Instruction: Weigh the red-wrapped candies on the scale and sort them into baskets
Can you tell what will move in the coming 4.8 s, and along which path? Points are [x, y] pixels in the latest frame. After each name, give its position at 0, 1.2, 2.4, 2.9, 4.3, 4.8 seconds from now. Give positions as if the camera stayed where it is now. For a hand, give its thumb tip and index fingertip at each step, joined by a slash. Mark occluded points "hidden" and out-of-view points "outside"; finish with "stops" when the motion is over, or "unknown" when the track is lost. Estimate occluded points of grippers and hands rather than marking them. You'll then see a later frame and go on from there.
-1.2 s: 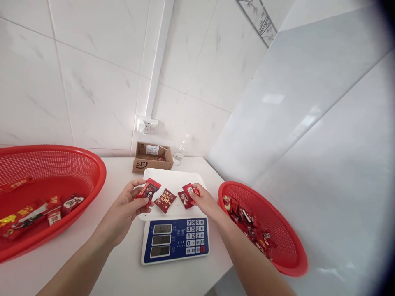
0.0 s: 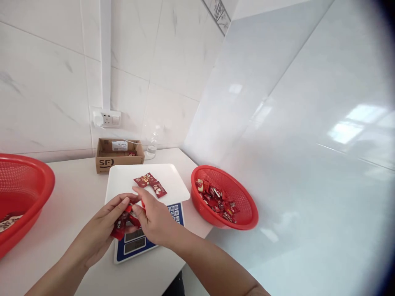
red, yellow and white candy packet: hidden hidden [141, 193] [130, 193] [132, 190] [132, 190]
small maroon candy with grey picture: [121, 225] [103, 221] [91, 220] [89, 219] [90, 216] [90, 216]
red candy with white label: [134, 212] [115, 207] [105, 204] stops
left hand: [134, 199]/[138, 196] [109, 194]/[117, 189] [95, 191]/[107, 185] stops
right hand: [132, 207]/[130, 188] [206, 186]/[209, 187] [139, 202]/[140, 187] [124, 196]/[131, 183] [214, 203]/[212, 195] [216, 189]/[216, 189]

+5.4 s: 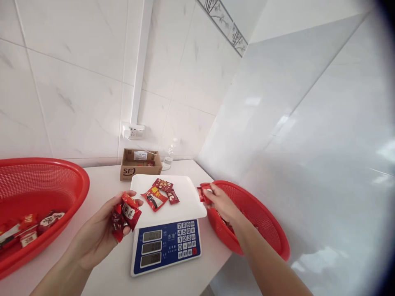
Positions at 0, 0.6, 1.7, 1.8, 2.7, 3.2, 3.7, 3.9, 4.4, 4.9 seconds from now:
red candy packet with round logo: [205, 192] [163, 191] [170, 191] [168, 188] [164, 196] [166, 199] stops
small maroon candy with grey picture: [117, 222] [117, 225] [116, 223] [116, 223] [115, 223] [115, 224] [115, 223] [115, 224] [112, 223] [148, 263]
red candy with white label: [130, 210] [129, 213] [129, 211] [128, 211] [128, 211] [128, 212] [128, 211] [128, 211] [125, 209] [161, 255]
left hand: [124, 197]/[133, 192] [123, 198]/[132, 192] [123, 197]/[131, 192] [123, 197]/[130, 192] [121, 198]/[129, 193] [123, 197]/[130, 192] [123, 196]/[129, 191] [122, 197]/[129, 192] [120, 196]/[126, 191] [164, 255]/[156, 261]
right hand: [202, 190]/[201, 190] [161, 193]/[159, 189] [167, 192]/[165, 193] [167, 188]/[165, 188] [166, 200]/[163, 199] [172, 199]/[167, 196] [173, 193]/[171, 191] [161, 188]/[159, 180] [176, 189]/[172, 182] [176, 287]/[167, 273]

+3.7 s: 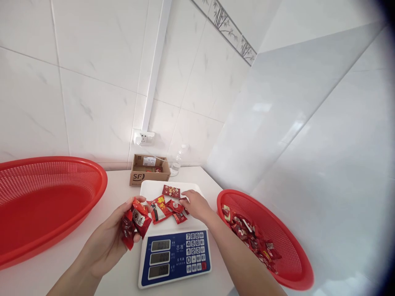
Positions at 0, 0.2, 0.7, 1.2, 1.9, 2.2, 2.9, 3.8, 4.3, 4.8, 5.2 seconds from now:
small maroon candy with grey picture: [128, 229] [128, 230] [125, 229] [160, 275] hidden hidden hidden [206, 287] hidden hidden hidden
red candy with white label: [140, 218] [140, 218] [137, 216] [172, 267] outside outside [168, 290] [239, 251] [260, 239] [249, 232] [248, 232]
left hand: [135, 202]/[141, 197] [135, 203]/[141, 198] [132, 202]/[138, 197] [176, 268]/[168, 274] outside outside [179, 290]/outside outside/[196, 251] unknown
right hand: [182, 201]/[180, 198] [169, 195]/[167, 187] [186, 197]/[181, 190] outside/[176, 288] outside outside [234, 236]/[227, 226] [210, 268]/[195, 263] [247, 226]/[251, 226] [238, 223]/[240, 219] [238, 223]/[239, 219]

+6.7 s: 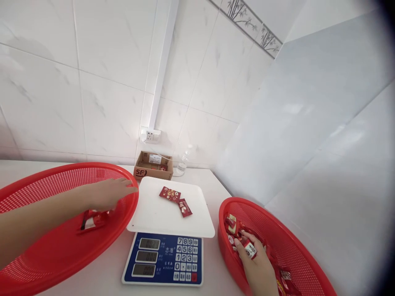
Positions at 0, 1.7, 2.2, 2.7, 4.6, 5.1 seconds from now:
small maroon candy with grey picture: hidden hidden [157, 209] [153, 197] stops
red candy with white label: [250, 249] [251, 248] [175, 208] [173, 212] [182, 203] [182, 203]
dark red candy with white floral label: hidden hidden hidden hidden [253, 227] [138, 224]
right hand: [237, 235]/[241, 233] [237, 235]/[242, 232] [170, 210]/[170, 198] [172, 203]/[175, 189] [253, 225]/[253, 221] [147, 235]/[152, 217]

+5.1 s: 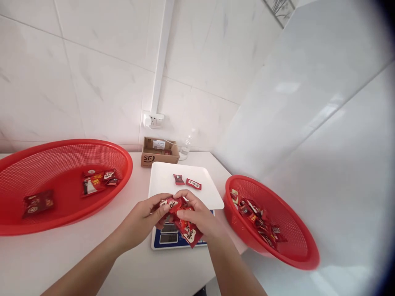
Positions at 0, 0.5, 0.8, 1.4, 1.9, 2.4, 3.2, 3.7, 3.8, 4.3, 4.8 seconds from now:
dark red candy with white floral label: [169, 203] [169, 201] [173, 190] stops
small red candy: hidden hidden hidden hidden [183, 201] [189, 192] [191, 194] stops
small orange-red candy: hidden hidden hidden [175, 205] [165, 204] [146, 187] [139, 179] [142, 181] [144, 182] [175, 221] [187, 188]
large maroon candy packet with white label: [189, 233] [186, 236] [191, 222] [170, 219] [171, 215] [154, 197] [148, 190] [150, 192] [151, 193] [148, 192] [145, 191]
left hand: [170, 203]/[174, 197] [168, 199]/[168, 192] [164, 197]/[163, 190] [174, 202]/[180, 194] [173, 203]/[178, 202] [154, 187]/[159, 185] [145, 181]/[151, 178] [148, 182]/[153, 179] [151, 185]/[156, 181] [173, 224]/[173, 231] [150, 188]/[150, 173]
right hand: [178, 211]/[176, 196] [176, 211]/[173, 196] [187, 198]/[188, 186] [175, 207]/[173, 194] [188, 196]/[182, 192] [197, 182]/[193, 179] [189, 200]/[187, 190] [188, 197]/[187, 192] [189, 196]/[187, 189] [181, 219]/[174, 214] [199, 185]/[198, 179]

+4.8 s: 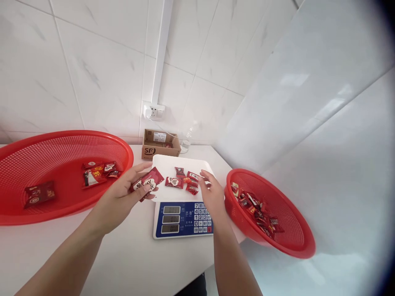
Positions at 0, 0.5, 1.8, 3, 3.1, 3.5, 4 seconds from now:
large maroon candy packet with white label: [147, 183] [128, 172] [186, 193] [182, 190] stops
left hand: [152, 180]/[151, 165] [131, 171]/[129, 158] [168, 197]/[165, 176] [139, 175]/[136, 158] [139, 174]/[136, 158] [143, 178]/[138, 158] [129, 180]/[125, 170]
right hand: [201, 177]/[200, 172] [237, 200]/[234, 196] [190, 197]/[184, 190] [236, 201]/[237, 201] stops

